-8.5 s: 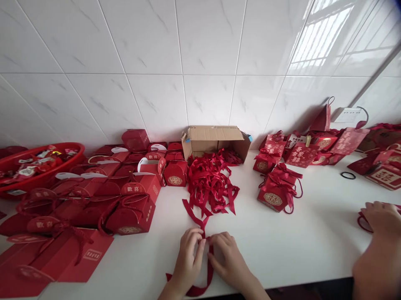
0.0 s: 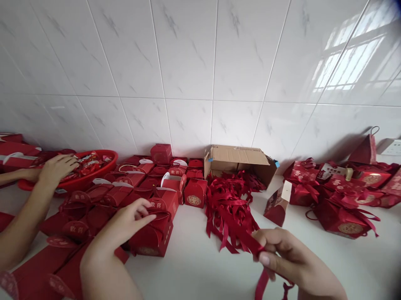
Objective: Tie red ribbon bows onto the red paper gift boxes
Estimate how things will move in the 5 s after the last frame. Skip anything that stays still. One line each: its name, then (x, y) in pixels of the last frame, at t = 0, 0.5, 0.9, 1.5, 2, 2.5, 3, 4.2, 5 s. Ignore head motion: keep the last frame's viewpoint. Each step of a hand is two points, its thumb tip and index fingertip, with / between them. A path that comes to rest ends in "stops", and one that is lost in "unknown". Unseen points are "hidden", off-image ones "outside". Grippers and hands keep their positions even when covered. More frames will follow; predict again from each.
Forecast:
red satin ribbon: (252, 245) (284, 245) (271, 269) (267, 264) (260, 273) (248, 276) (249, 277) (251, 274) (252, 273)
red gift box with cord handle: (152, 235) (154, 235) (197, 240) (222, 239) (226, 243) (226, 243) (226, 243) (218, 226) (217, 227)
left hand: (157, 216)/(151, 211) (158, 218)/(152, 220) (196, 222)/(193, 223) (222, 245)/(218, 234) (228, 219)/(237, 206) (234, 227)/(231, 232) (237, 234)/(235, 237) (218, 220)/(225, 211) (219, 210)/(222, 216)
right hand: (257, 255)/(263, 265) (290, 259)/(284, 263) (259, 241)/(256, 246) (260, 203)/(272, 221) (255, 221)/(269, 236) (249, 233)/(243, 225) (245, 241)/(249, 246) (238, 214)/(253, 221) (229, 218)/(239, 229)

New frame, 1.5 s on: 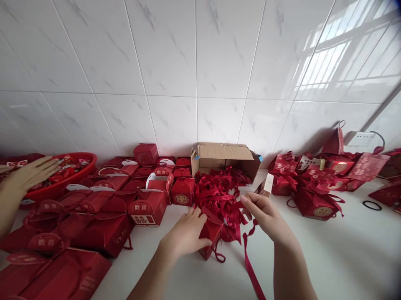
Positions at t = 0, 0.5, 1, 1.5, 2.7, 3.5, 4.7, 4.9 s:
red satin ribbon: (247, 254) (239, 263) (229, 268) (230, 268) (235, 266) (236, 265) (270, 209) (250, 216)
red gift box with cord handle: (209, 236) (210, 239) (210, 239) (210, 239) (205, 223) (204, 224) (201, 221) (205, 222)
left hand: (208, 241)/(205, 231) (212, 216)/(220, 202) (217, 223)/(214, 228) (220, 229)/(219, 232) (204, 217)/(212, 208) (205, 208)/(208, 213) (192, 206)/(195, 204) (194, 204)/(198, 202)
right hand: (241, 197)/(253, 213) (236, 215)/(249, 228) (231, 227)/(226, 220) (227, 235)/(232, 239) (223, 209)/(238, 215) (215, 214)/(225, 224) (324, 209)/(318, 208) (270, 196)/(266, 200)

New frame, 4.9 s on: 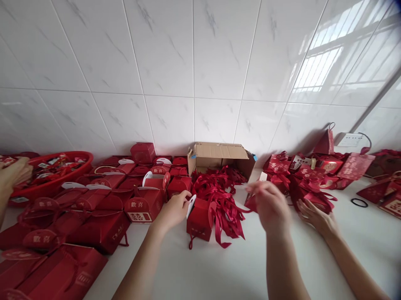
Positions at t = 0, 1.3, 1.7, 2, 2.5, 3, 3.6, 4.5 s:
red satin ribbon: (241, 211) (198, 206) (186, 208) (203, 207) (199, 208) (207, 221) (221, 253) (213, 232)
red gift box with cord handle: (200, 219) (207, 224) (207, 272) stops
left hand: (189, 201)/(193, 199) (186, 197)/(187, 202) (141, 182)/(134, 179) (197, 212)/(196, 210) (190, 207)/(187, 213) (190, 216)/(186, 221) (179, 253)/(179, 269) (173, 235)/(170, 237)
right hand: (260, 191)/(257, 195) (207, 205)/(206, 208) (226, 197)/(227, 202) (218, 218)/(217, 208) (215, 223)/(218, 204) (222, 222)/(228, 232) (235, 240)/(234, 251) (240, 231)/(239, 235)

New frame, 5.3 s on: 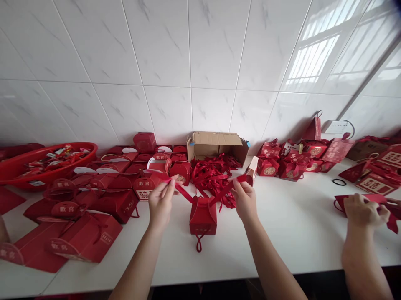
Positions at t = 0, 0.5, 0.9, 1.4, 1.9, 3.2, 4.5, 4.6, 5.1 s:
red satin ribbon: (210, 202) (202, 179) (198, 192) (200, 190) (200, 210) (213, 215) (205, 209) (208, 205) (211, 205)
left hand: (174, 182)/(177, 177) (197, 177)/(203, 183) (198, 184)/(201, 178) (185, 186)/(181, 171) (171, 212)/(170, 208) (200, 214)/(194, 213) (199, 212)/(199, 214) (202, 207)/(204, 211) (208, 203)/(206, 205)
right hand: (234, 179)/(230, 183) (211, 176)/(207, 176) (206, 188)/(199, 191) (225, 189)/(219, 181) (239, 211)/(237, 202) (231, 209)/(233, 221) (211, 210)/(208, 211) (210, 211)/(207, 212) (210, 210)/(217, 223)

